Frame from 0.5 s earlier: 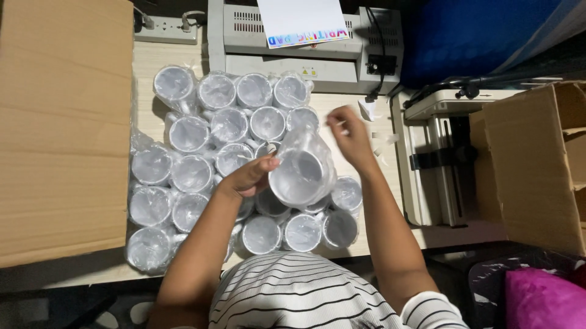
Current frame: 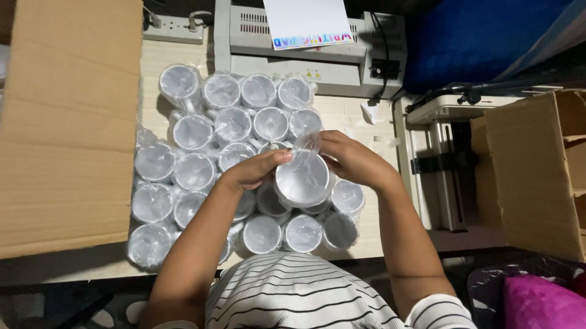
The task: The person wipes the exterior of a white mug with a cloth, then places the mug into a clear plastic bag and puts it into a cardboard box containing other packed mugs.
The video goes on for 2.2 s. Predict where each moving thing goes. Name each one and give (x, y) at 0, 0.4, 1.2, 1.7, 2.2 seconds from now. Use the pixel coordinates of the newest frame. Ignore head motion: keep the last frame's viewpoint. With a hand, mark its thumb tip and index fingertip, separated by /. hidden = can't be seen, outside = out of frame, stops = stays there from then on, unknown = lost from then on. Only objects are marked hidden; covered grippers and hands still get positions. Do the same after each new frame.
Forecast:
white mug: (303, 176) (305, 129) (294, 107) (295, 118) (301, 108)
clear plastic bag: (304, 170) (305, 132) (289, 112) (281, 117) (272, 121)
left hand: (289, 156)/(300, 161) (280, 150)/(281, 128) (261, 133)/(255, 108) (245, 125)/(252, 111) (247, 127)/(245, 127)
right hand: (320, 164)/(305, 146) (339, 130)/(334, 120) (321, 115)/(312, 113) (318, 128)/(307, 119) (326, 116)/(317, 110)

